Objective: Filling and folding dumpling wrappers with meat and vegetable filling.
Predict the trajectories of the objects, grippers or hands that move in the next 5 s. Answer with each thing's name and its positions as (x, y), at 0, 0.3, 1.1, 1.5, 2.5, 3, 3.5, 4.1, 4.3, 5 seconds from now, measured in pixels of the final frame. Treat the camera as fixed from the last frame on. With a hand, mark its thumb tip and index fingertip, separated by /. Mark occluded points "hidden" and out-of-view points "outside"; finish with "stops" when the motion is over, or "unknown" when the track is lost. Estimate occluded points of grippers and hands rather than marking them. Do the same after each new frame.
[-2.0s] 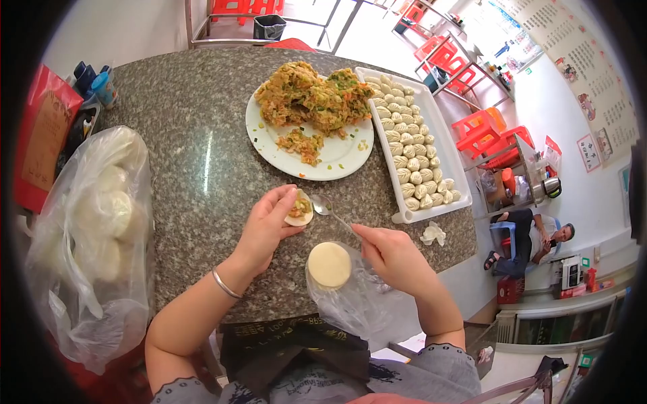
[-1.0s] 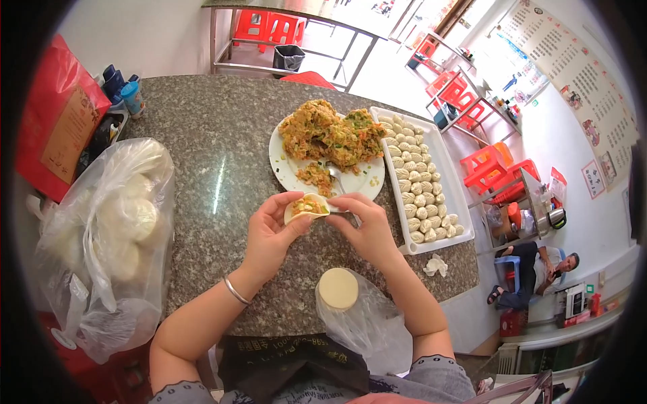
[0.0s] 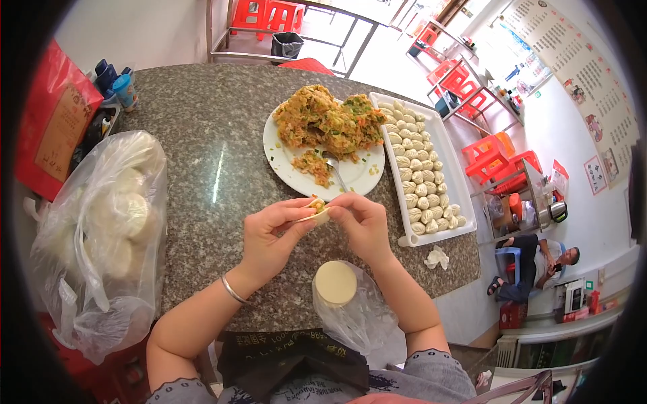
dumpling wrapper with filling: (316, 208) (314, 214) (319, 216) (319, 221) (325, 224) (327, 225) (325, 226) (320, 225) (319, 225) (323, 220)

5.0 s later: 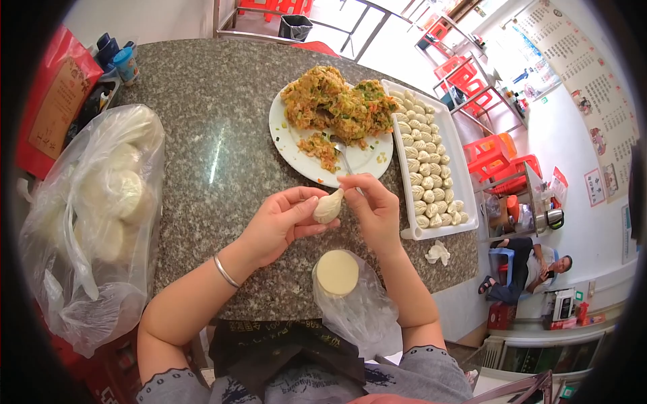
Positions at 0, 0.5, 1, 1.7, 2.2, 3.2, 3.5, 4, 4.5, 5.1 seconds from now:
dumpling wrapper with filling: (328, 207) (316, 256) (305, 304) (305, 304) (305, 304) (369, 251) (476, 179) (456, 194) hidden hidden
left hand: (313, 196)/(325, 194) (302, 201)/(322, 195) (297, 178)/(309, 181) (292, 180)/(303, 183) (290, 180)/(300, 183) (308, 186)/(317, 188) (311, 187)/(317, 188) (310, 198)/(317, 199) (339, 263)/(341, 246) (342, 267)/(341, 250)
right hand: (344, 192)/(342, 188) (464, 282)/(346, 189) (368, 287)/(374, 248) (361, 374)/(206, 373) (407, 368)/(231, 364) (358, 272)/(363, 246) (471, 187)/(476, 172) (461, 200)/(453, 188) (429, 199)/(425, 184) (354, 263)/(357, 259)

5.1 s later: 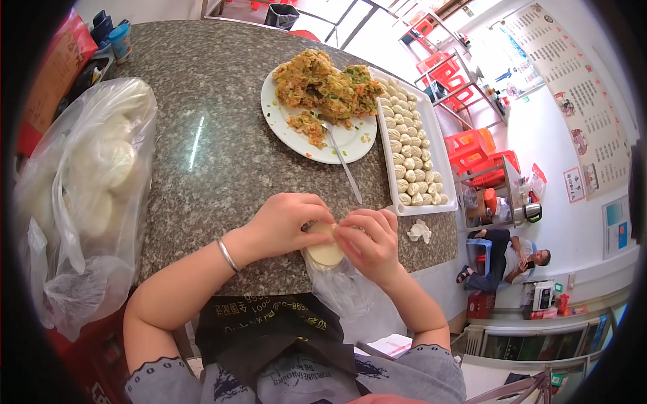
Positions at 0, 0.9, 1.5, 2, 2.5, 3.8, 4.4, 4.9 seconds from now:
metal spoon: (342, 160) (337, 152) (334, 154) (332, 151) (319, 162) (309, 179) (336, 136) (336, 136)
dumpling wrapper with filling: (325, 242) (306, 189) (300, 170) (291, 161) (285, 160) (279, 156) (295, 155) (311, 163)
left hand: (328, 239)/(327, 222) (302, 170)/(312, 173) (286, 153)/(306, 160) (273, 138)/(295, 146) (270, 138)/(290, 144) (264, 131)/(287, 138) (299, 165)/(297, 137) (304, 174)/(308, 158)
right hand: (340, 235)/(343, 231) (358, 173)/(353, 161) (357, 182)/(349, 171) (352, 183)/(346, 168) (342, 194)/(335, 179) (338, 206)/(329, 188) (314, 166)/(311, 153) (321, 163)/(318, 159)

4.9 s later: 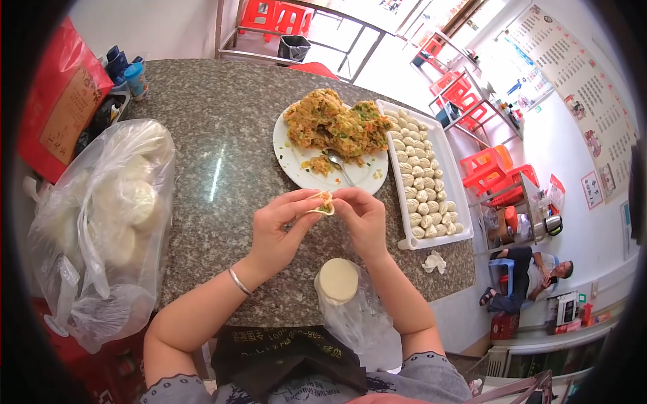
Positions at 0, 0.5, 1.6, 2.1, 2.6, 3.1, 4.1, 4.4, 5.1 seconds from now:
dumpling wrapper with filling: (322, 204) (321, 206) (324, 214) (320, 214) (328, 217) (330, 220) (326, 223) (326, 224) (320, 221)
left hand: (316, 215)/(319, 200) (317, 217)/(322, 203) (319, 218)/(321, 206) (319, 216)/(318, 211) (322, 220)/(325, 210) (321, 219)/(324, 214) (320, 218)/(322, 215) (319, 221)/(322, 217) (315, 213)/(318, 211)
right hand: (333, 203)/(330, 199) (333, 207)/(333, 205) (334, 209)/(334, 206) (332, 211)/(335, 208) (334, 210)/(335, 208) (333, 211)/(336, 211) (330, 214)/(332, 212) stops

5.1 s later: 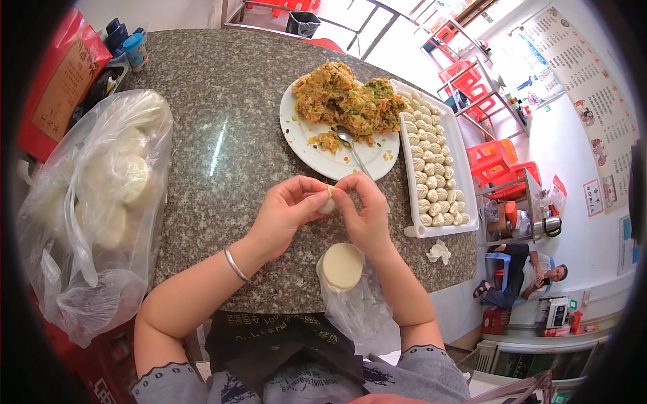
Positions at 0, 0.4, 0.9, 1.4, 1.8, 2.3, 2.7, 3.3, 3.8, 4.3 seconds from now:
metal spoon: (357, 157) (357, 157) (357, 157) (357, 157) (357, 157) (357, 157) (351, 136) (343, 158) (335, 180) (328, 187)
dumpling wrapper with filling: (327, 201) (326, 202) (328, 199) (442, 173) (447, 182) hidden hidden hidden hidden hidden
dumpling wrapper with filling: (343, 265) (343, 265) (343, 265) (343, 265) (344, 266) (311, 193) (319, 199) (313, 190) (304, 174) (308, 177)
left hand: (322, 193)/(325, 191) (326, 196)/(331, 191) (315, 182)/(332, 180) (336, 241)/(338, 231) (337, 252)/(337, 245) (308, 184)/(311, 175) (319, 190)/(327, 190) (306, 173)/(319, 179) (285, 152)/(307, 155) (293, 159)/(314, 159)
right hand: (335, 194)/(338, 190) (336, 192)/(342, 192) (345, 192)/(344, 180) (433, 181)/(440, 165) (449, 185)/(448, 176) (365, 188)/(370, 163) (366, 162)/(362, 147) (361, 182)/(356, 171) (360, 211)/(354, 193) (350, 218)/(345, 198)

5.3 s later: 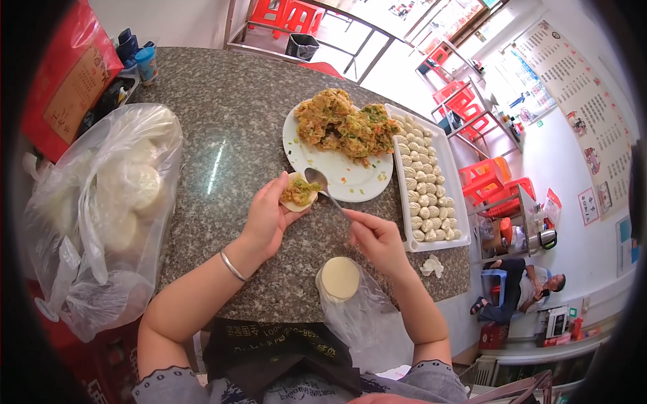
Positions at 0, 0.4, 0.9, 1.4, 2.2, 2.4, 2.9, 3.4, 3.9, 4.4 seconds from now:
metal spoon: (331, 198) (325, 206) (335, 200) (337, 219) (333, 209) (321, 204) (314, 206) (317, 208) (353, 178) (355, 173)
dumpling wrapper with filling: (298, 192) (300, 192) (297, 189) (294, 202) (296, 200) (292, 196) (292, 198) (295, 189) (309, 185) (313, 191)
left hand: (283, 173)/(300, 177) (283, 168)/(305, 176) (282, 165)/(305, 174) (291, 177)/(298, 184) (287, 179)/(291, 181) (284, 177)/(289, 177) (283, 181)/(286, 180) (275, 166)/(295, 168) (320, 207)/(310, 165) (318, 201)/(316, 169)
right hand: (353, 227)/(344, 211) (350, 233)/(342, 214) (358, 234)/(350, 217) (359, 242)/(354, 227) (350, 231)/(341, 217) (340, 224)/(332, 208) (338, 241)/(328, 220) (351, 245)/(343, 222) (369, 202)/(367, 190) (331, 199)/(329, 190)

